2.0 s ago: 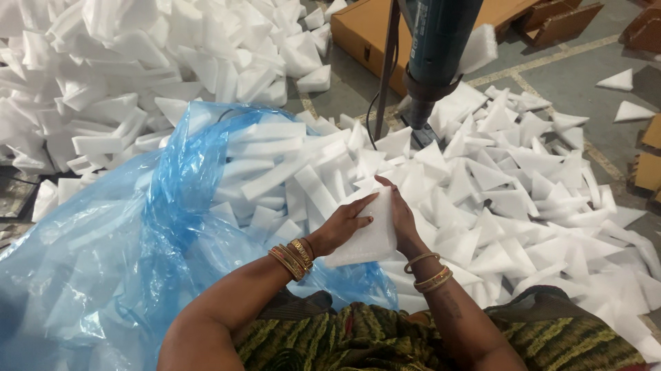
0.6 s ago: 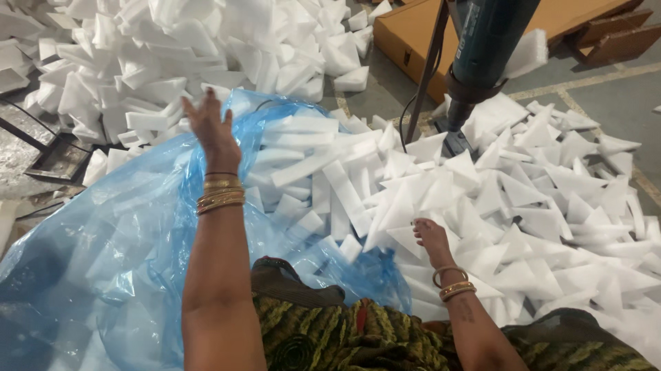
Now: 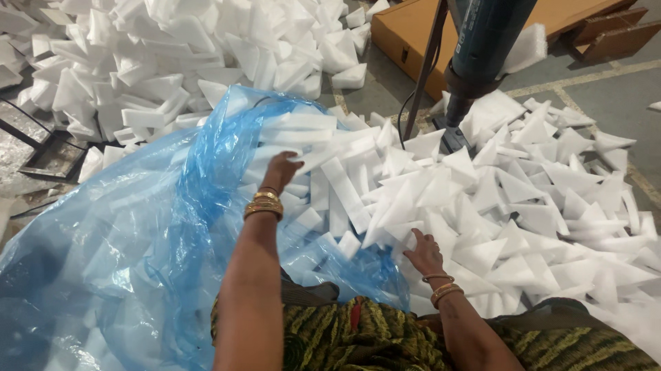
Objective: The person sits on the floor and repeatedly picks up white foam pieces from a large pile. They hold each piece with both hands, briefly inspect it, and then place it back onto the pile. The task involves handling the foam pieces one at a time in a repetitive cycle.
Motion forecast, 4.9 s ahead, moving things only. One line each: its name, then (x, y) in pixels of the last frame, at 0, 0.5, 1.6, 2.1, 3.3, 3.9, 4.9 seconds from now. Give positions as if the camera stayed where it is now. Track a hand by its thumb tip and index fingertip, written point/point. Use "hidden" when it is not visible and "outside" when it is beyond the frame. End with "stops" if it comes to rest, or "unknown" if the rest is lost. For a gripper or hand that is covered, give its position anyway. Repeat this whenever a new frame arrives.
long white foam strip: (346, 194) (346, 194) (359, 175) (372, 177) (391, 213) (405, 217) (400, 209)
white foam triangle: hidden (436, 232) (445, 230) (413, 179) (406, 198) (416, 197) (418, 198)
left hand: (305, 163)/(297, 154) (339, 228)/(327, 218) (369, 200)/(359, 199) (362, 198)/(353, 175) (385, 196)/(385, 172) (401, 203)/(398, 174) (389, 187)/(390, 172)
right hand: (404, 251)/(414, 229) (422, 248)/(443, 226) (436, 238)/(448, 229) (416, 203)/(415, 186) (415, 202)/(415, 183) (425, 203)/(423, 182) (431, 206)/(429, 200)

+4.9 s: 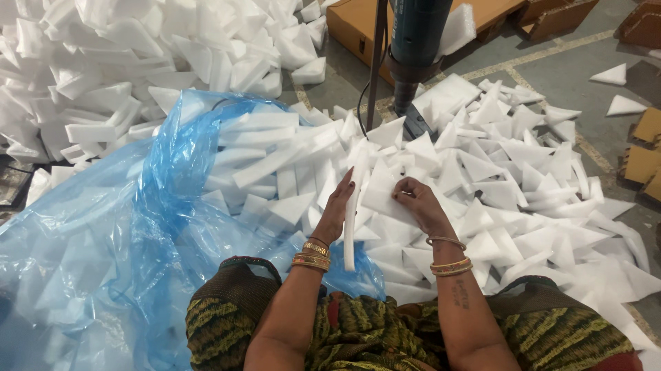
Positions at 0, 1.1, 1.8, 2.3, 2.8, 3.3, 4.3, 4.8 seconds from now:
long white foam strip: (353, 209) (388, 158) (359, 213) (356, 220) (347, 197) (307, 194) (321, 204) (333, 210)
white foam triangle: (384, 192) (408, 141) (380, 183) (380, 192) (366, 174) (333, 206) (338, 221) (348, 232)
white foam triangle: hidden hidden hidden hidden hidden (375, 198) (392, 180) (370, 202)
left hand: (353, 184)/(354, 169) (380, 121)/(394, 123) (357, 185)/(357, 165) (364, 199)/(359, 173) (340, 183)/(338, 172) (303, 180)/(295, 167) (322, 183)/(312, 169) (339, 189)/(337, 175)
right hand: (397, 198)/(394, 192) (415, 138)/(408, 123) (392, 185)/(386, 163) (386, 194)/(380, 166) (379, 194)/(378, 168) (376, 204)/(379, 186) (402, 194)/(405, 173) (388, 199)/(377, 192)

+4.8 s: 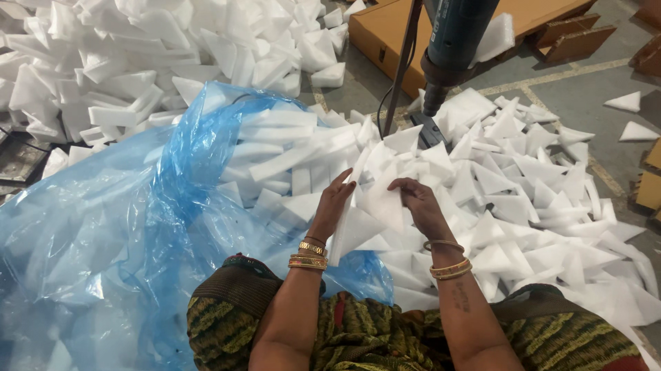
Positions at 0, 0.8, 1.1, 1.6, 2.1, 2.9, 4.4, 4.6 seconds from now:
long white foam strip: (346, 206) (363, 210) (369, 213) (400, 161) (373, 202) (357, 227) (389, 216) (392, 219)
white foam triangle: (358, 229) (378, 235) (384, 237) (409, 189) (390, 219) (372, 244) (374, 202) (380, 207)
white foam triangle: (383, 201) (388, 195) (393, 196) (429, 153) (400, 177) (386, 202) (397, 182) (397, 187)
left hand: (354, 186)/(352, 172) (365, 189)/(367, 175) (371, 188)/(374, 175) (401, 128)/(410, 129) (378, 174)/(381, 158) (372, 206)/(366, 178) (377, 212)/(354, 176) (380, 215)/(362, 175)
right hand: (401, 200)/(391, 192) (393, 196)/(392, 178) (399, 195)/(399, 176) (430, 137)/(428, 124) (409, 175)/(403, 155) (389, 199)/(384, 170) (424, 173)/(427, 154) (414, 177)/(412, 161)

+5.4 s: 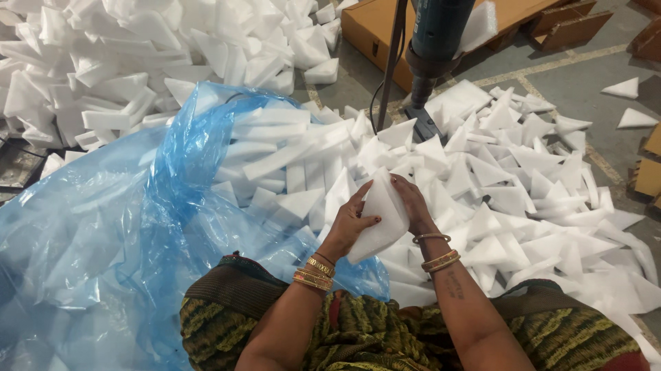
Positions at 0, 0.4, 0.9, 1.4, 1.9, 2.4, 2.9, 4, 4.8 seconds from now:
long white foam strip: (388, 218) (393, 205) (401, 135) (394, 178) (374, 213) (367, 218) (370, 223) (359, 184) (375, 201)
white foam triangle: (376, 218) (381, 205) (389, 135) (382, 179) (362, 215) (356, 221) (359, 225) (345, 187) (360, 204)
white foam triangle: (396, 204) (403, 190) (416, 124) (405, 163) hidden hidden hidden (361, 162) (384, 187)
left hand: (379, 221)/(373, 181) (384, 203)/(383, 168) (395, 125)/(397, 93) (387, 178)/(387, 143) (367, 215)/(365, 168) (364, 227)/(371, 180) (365, 235)/(381, 192) (343, 183)/(324, 139) (359, 204)/(361, 164)
right hand: (395, 180)/(382, 177) (413, 170)/(398, 163) (457, 86)/(407, 91) (435, 149)/(400, 137) (407, 186)/(377, 165) (402, 187)/(373, 162) (403, 181)/(373, 160) (376, 193)/(382, 160) (397, 177)/(381, 160)

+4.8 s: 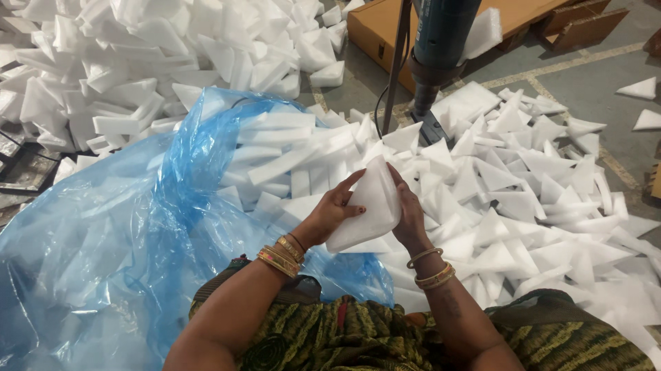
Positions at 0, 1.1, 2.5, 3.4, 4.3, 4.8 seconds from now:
long white foam strip: (380, 208) (398, 170) (369, 235) (285, 91) hidden hidden
white foam triangle: (365, 211) (383, 173) (358, 238) (279, 89) hidden hidden
white foam triangle: (389, 194) (409, 154) hidden hidden hidden hidden
left hand: (364, 211)/(365, 171) (384, 170)/(386, 136) (364, 243)/(378, 200) (264, 136)/(258, 129) (330, 197)/(331, 176) (351, 216)/(346, 197)
right hand: (402, 184)/(386, 167) (436, 155)/(406, 137) (411, 200)/(391, 162) (395, 195)/(387, 194) (420, 232)/(436, 223) (419, 259)/(418, 255)

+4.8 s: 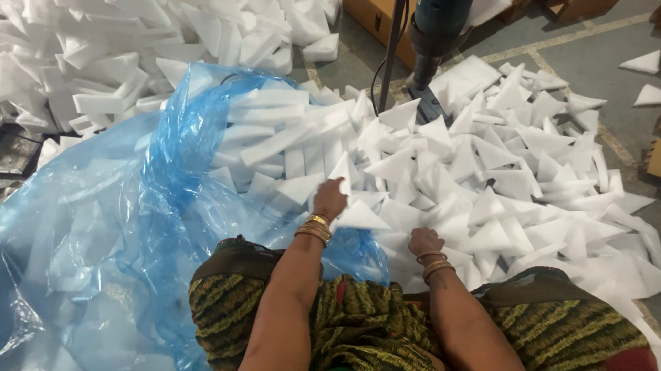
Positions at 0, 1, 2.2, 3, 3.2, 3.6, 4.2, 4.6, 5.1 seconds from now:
long white foam strip: (314, 162) (314, 162) (308, 165) (340, 187) (336, 194) (337, 194) (363, 228) (365, 219) (368, 221)
white foam triangle: hidden hidden hidden (374, 227) (378, 229) (389, 232) (377, 186) (382, 188) (388, 191)
left hand: (347, 198)/(342, 178) (328, 217)/(329, 218) (318, 180)/(310, 184) (332, 173)/(329, 154) (336, 161)/(332, 147) (332, 145)/(324, 139) (352, 162)/(355, 155) (363, 181)/(370, 157) (367, 176)/(367, 155)
right hand: (415, 239)/(414, 236) (369, 197)/(374, 183) (365, 232)/(368, 215) (377, 236)/(379, 219) (377, 231)/(380, 222) (388, 243)/(393, 232) (376, 178)/(383, 166) (389, 177)/(391, 164) (387, 179)/(389, 162)

